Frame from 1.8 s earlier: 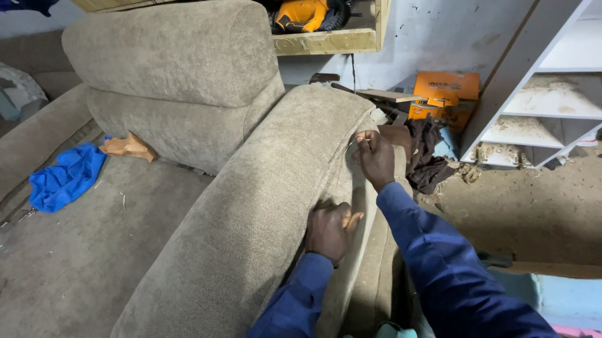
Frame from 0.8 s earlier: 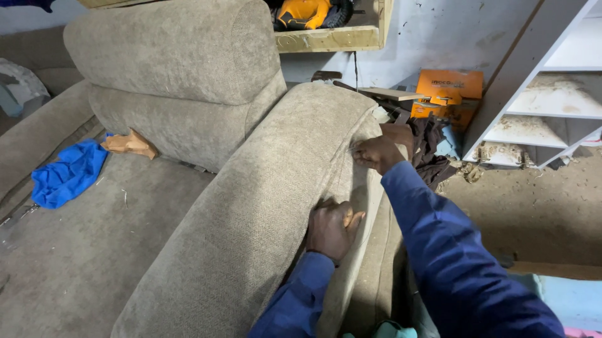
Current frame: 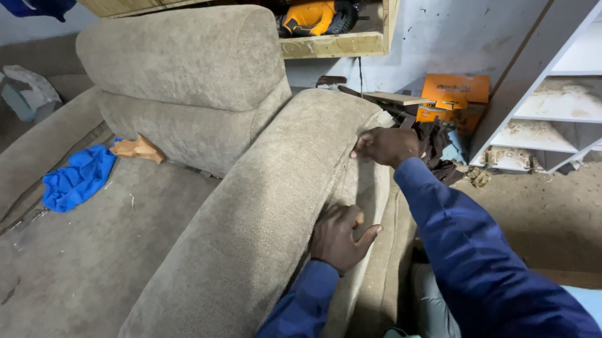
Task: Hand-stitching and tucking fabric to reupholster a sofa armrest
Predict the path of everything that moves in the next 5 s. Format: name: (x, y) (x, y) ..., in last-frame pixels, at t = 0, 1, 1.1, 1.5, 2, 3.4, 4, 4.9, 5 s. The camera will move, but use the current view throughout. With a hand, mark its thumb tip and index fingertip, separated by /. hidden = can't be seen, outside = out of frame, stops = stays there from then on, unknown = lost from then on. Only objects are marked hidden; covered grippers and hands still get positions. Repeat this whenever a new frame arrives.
curved upholstery needle with thread: (354, 153) (345, 167) (345, 166) (359, 175) (382, 161) (366, 154) (361, 156) stops
left hand: (380, 229)/(359, 223) (372, 224)/(355, 226) (365, 222)/(354, 225) (349, 215)/(347, 205) (371, 221)/(368, 209) (336, 194)/(331, 197) (333, 177)/(330, 190) (328, 176)/(327, 193) (328, 176)/(326, 193)
right hand: (357, 149)/(364, 157) (340, 166)/(346, 166) (341, 164)/(346, 165) (368, 174)/(362, 178) (398, 159)/(388, 164) (373, 154)/(369, 154) (371, 160)/(366, 157) stops

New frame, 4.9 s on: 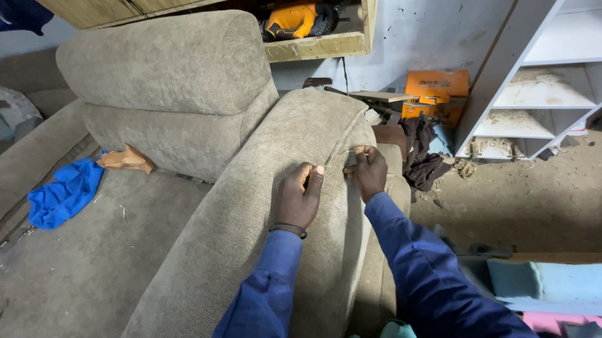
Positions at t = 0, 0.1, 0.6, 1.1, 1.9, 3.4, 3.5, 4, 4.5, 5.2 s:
curved upholstery needle with thread: (349, 150) (348, 151) (347, 152) (348, 147) (346, 150) (343, 170) (348, 167) (426, 190) (376, 152) (357, 196)
left hand: (318, 169)/(318, 186) (318, 169)/(318, 186) (320, 169)/(319, 185) (320, 170)/(319, 186) (379, 236)/(365, 235) (337, 160)/(333, 162) (342, 160)/(337, 164) (356, 191)/(336, 204) (349, 231)/(342, 237) (351, 191)/(337, 181)
right hand: (360, 151)/(354, 152) (358, 152)/(353, 152) (352, 150)/(349, 150) (349, 149)/(347, 149) (355, 152)/(350, 150) (343, 173)/(334, 175) (354, 167)/(346, 172) (425, 184)/(426, 193) (379, 161)/(380, 161) (355, 208)/(352, 203)

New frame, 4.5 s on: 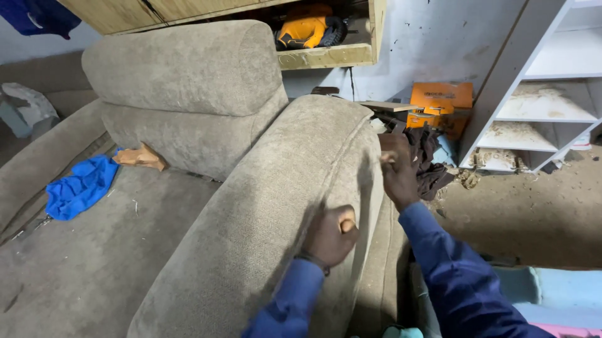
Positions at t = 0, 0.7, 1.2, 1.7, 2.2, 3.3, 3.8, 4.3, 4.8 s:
curved upholstery needle with thread: (380, 155) (360, 194) (378, 175) (349, 157) (352, 151) (353, 157) (352, 159) (352, 155) (353, 153)
left hand: (352, 227)/(345, 231) (355, 189)/(341, 181) (359, 190)/(352, 192) (356, 205)/(348, 216) (361, 206)/(351, 213) (361, 203)/(352, 211) (363, 204)/(353, 212) (372, 203)/(353, 211) (378, 200)/(352, 190)
right hand: (382, 164)/(383, 163) (358, 206)/(355, 202) (381, 178)/(378, 176) (357, 149)/(356, 152) (361, 142)/(357, 142) (360, 161)/(356, 159) (362, 154)/(350, 157) (354, 154)/(356, 151) (356, 154)/(363, 138)

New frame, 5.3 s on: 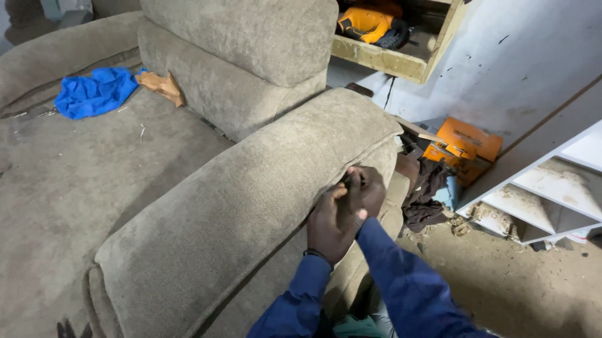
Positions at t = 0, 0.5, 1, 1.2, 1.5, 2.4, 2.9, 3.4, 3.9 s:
curved upholstery needle with thread: (349, 172) (385, 175) (414, 171) (436, 205) (435, 228) (373, 168) (370, 168) (368, 167) (366, 165)
left hand: (365, 212)/(345, 192) (373, 219)/(358, 183) (383, 226)/(359, 229) (362, 216)/(341, 225) (329, 193)/(318, 209) (310, 202)/(303, 210) (313, 203)/(305, 213) (313, 205)/(305, 214) (315, 208)/(307, 215)
right hand: (347, 169)/(353, 174) (394, 175)/(384, 182) (432, 169)/(424, 178) (435, 203)/(435, 217) (431, 222)/(437, 228) (377, 168)/(374, 168) (377, 168)/(373, 168) (371, 167)/(369, 167) (368, 169)/(363, 165)

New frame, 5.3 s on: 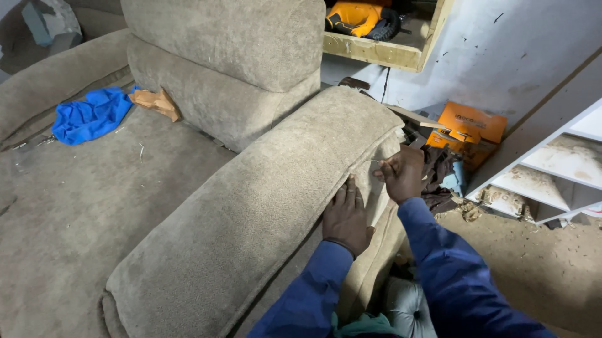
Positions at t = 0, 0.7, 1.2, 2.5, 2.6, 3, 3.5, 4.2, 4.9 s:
curved upholstery needle with thread: (374, 161) (372, 160) (358, 173) (375, 186) (389, 188) (439, 228) (349, 200) (343, 233) (373, 161)
left hand: (375, 231)/(356, 189) (361, 226)/(354, 199) (361, 226)/(352, 194) (357, 249)/(361, 205) (370, 248)/(379, 224) (341, 229)/(324, 243) (346, 263)/(327, 271) (335, 255)/(330, 231) (341, 258)/(331, 227)
right hand: (377, 164)/(381, 174) (377, 157)/(379, 163) (360, 186)/(361, 172) (386, 192)/(381, 207) (397, 191)/(391, 202) (438, 222)/(438, 225) (352, 199)/(347, 204) (368, 198)/(364, 185) (379, 161)/(377, 161)

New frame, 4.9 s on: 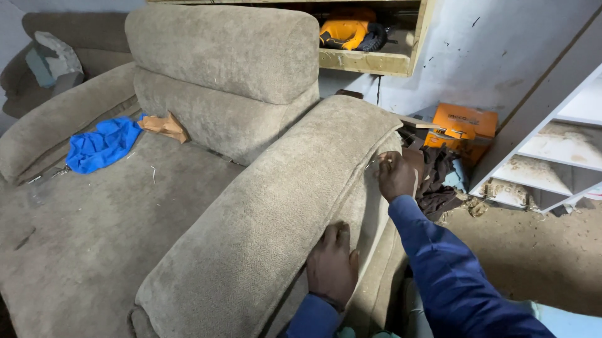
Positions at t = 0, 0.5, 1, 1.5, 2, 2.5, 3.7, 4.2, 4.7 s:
curved upholstery needle with thread: (377, 161) (376, 167) (372, 169) (372, 167) (374, 164) (381, 160) (459, 166) (404, 173) (380, 169)
left hand: (358, 254)/(346, 224) (355, 251)/(347, 226) (355, 250)/(348, 225) (357, 252)/(350, 227) (388, 294)/(383, 248) (361, 230)/(354, 219) (377, 229)/(352, 243) (332, 229)/(318, 241) (336, 239)/(325, 249)
right hand: (383, 159)/(381, 160) (383, 166)/(375, 170) (385, 164)/(377, 162) (376, 165)/(377, 170) (375, 159)/(377, 159) (383, 172)/(390, 156) (458, 169)/(454, 186) (410, 173)/(407, 181) (383, 168)/(379, 172)

